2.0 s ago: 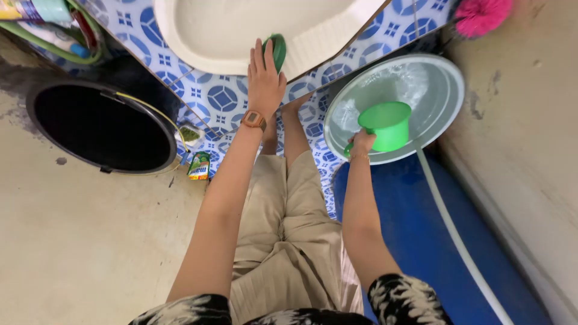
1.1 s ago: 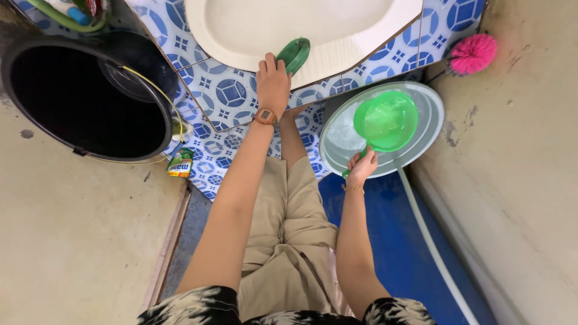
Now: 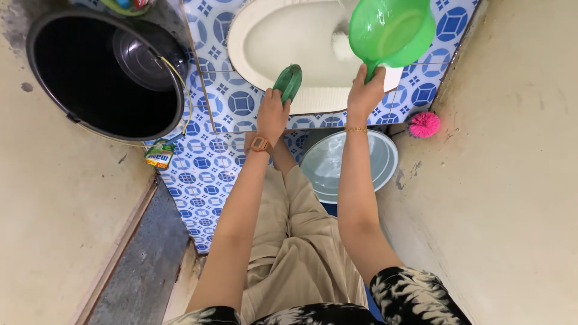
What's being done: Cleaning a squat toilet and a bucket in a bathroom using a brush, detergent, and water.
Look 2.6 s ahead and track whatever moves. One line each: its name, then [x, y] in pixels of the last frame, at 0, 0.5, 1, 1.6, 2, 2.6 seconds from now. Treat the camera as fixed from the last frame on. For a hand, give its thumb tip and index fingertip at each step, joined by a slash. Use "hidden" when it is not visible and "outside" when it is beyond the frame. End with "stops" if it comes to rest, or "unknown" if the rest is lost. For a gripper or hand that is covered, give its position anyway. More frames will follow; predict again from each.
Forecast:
green plastic water dipper: [391, 31] [382, 25] [374, 50] [369, 163] [364, 169] [365, 145]
green scrub brush: [288, 83] [287, 82] [288, 87] [287, 103] [273, 109] [273, 111]
left hand: [289, 100]/[280, 97] [289, 100]/[281, 98] [290, 104]/[283, 101] [290, 118]/[279, 111] [283, 125]/[268, 116] [282, 125]/[267, 115]
right hand: [364, 64]/[368, 69] [348, 54]/[358, 52] [343, 79]/[353, 77] [354, 168]/[353, 170] [349, 168]/[347, 168] [356, 162]/[353, 166]

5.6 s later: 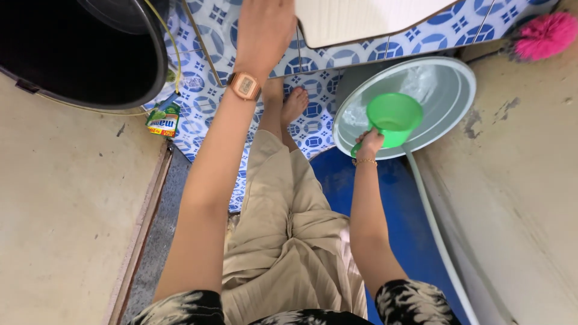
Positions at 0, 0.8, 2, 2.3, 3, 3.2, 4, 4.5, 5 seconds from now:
green plastic water dipper: [394, 119] [379, 86] [373, 62] [363, 67] [322, 97] [315, 100] [387, 89] [384, 97] [354, 106]
green scrub brush: hidden [266, 32] [290, 51] [295, 60] [289, 64] [286, 64] [288, 79] [301, 89] [307, 72]
right hand: [377, 126]/[373, 128] [372, 109]/[365, 116] [355, 105]/[360, 112] [348, 117]/[357, 122] [324, 145]/[331, 145] [322, 146]/[330, 146] [363, 101]/[373, 100] [365, 129]/[367, 130] [339, 149]/[346, 152]

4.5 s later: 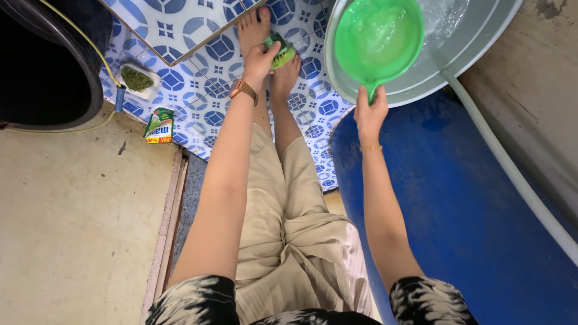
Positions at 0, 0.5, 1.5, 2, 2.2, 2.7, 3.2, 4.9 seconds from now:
green plastic water dipper: [378, 38] [338, 59] [393, 47] [380, 43] [386, 31] [428, 68] [470, 57] outside
green scrub brush: [280, 51] [278, 29] [275, 38] outside outside [191, 1] outside hidden
left hand: [281, 42]/[276, 55] [285, 33]/[262, 2] [268, 64]/[259, 62] [176, 34]/[182, 33] [175, 31]/[183, 31] [211, 30]/[167, 10] [238, 22]/outside unknown
right hand: [360, 86]/[364, 86] [328, 117]/[337, 119] [364, 86]/[368, 89] [363, 60]/[364, 64] [376, 60]/[370, 66] [398, 109]/[391, 114] [426, 109]/[419, 114] [503, 44]/[494, 53]

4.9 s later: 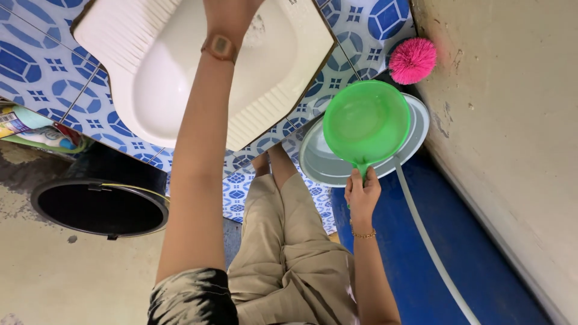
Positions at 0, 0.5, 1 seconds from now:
green scrub brush: hidden [319, 36] [308, 11]

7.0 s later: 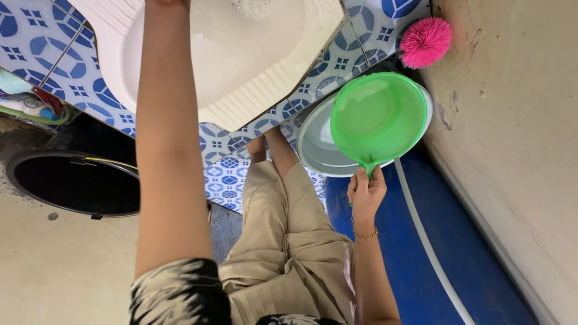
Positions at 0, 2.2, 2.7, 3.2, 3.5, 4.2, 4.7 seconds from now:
green plastic water dipper: [379, 118] [379, 67] [323, 77] [386, 115] [373, 144] [335, 119] [339, 129]
green scrub brush: hidden hidden hidden hidden [230, 98] [239, 133] [250, 136]
right hand: [361, 166]/[359, 168] [336, 120]/[347, 119] [300, 121]/[310, 122] [353, 164]/[363, 160] [360, 162]/[360, 164] [329, 143]/[332, 144] [332, 159]/[336, 162]

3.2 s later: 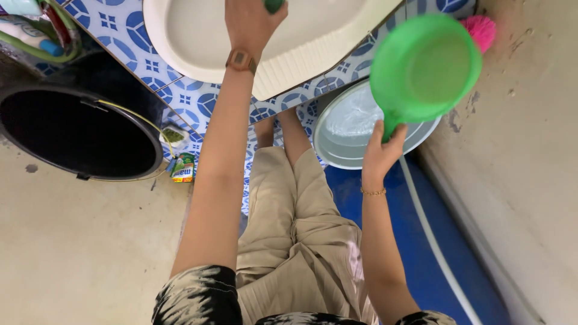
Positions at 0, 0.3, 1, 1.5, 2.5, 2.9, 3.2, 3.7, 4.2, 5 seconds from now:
green plastic water dipper: [424, 69] [386, 119] [349, 91] [358, 95] [392, 87] [355, 98] [342, 79] [330, 109] [307, 110] [336, 107]
green scrub brush: hidden [254, 41] [257, 83] [265, 91] [262, 100] [255, 104] [256, 106] [276, 107] [274, 109] [244, 112]
right hand: [380, 121]/[390, 118] [370, 136]/[369, 139] [340, 116]/[342, 118] [346, 126]/[349, 131] [354, 114]/[365, 112] [337, 113]/[343, 113] [332, 108]/[336, 111] [330, 144]/[336, 142] [306, 153]/[313, 152] [322, 145]/[328, 147]

